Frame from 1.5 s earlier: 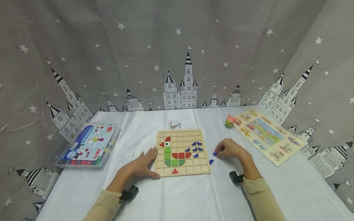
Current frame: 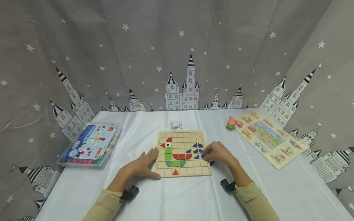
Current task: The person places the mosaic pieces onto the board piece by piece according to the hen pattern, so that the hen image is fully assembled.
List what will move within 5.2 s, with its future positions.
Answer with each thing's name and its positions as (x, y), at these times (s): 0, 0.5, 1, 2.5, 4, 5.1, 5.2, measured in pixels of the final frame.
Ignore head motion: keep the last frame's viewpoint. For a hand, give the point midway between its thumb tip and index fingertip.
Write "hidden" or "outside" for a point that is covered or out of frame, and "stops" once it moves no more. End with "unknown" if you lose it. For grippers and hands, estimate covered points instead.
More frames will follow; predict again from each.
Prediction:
blue semicircle mosaic piece: (212, 163) (212, 163) (212, 163) (212, 163) (212, 159) (206, 161) (205, 161)
right hand: (197, 158) (196, 158) (196, 158) (207, 163) (206, 160) (200, 163) (199, 164)

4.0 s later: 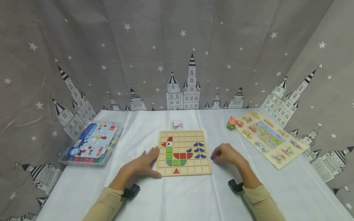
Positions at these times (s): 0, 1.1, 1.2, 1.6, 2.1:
blue semicircle mosaic piece: (212, 158) (206, 160) (205, 161) stops
right hand: (206, 159) (201, 162) (200, 163) (198, 165) (197, 165)

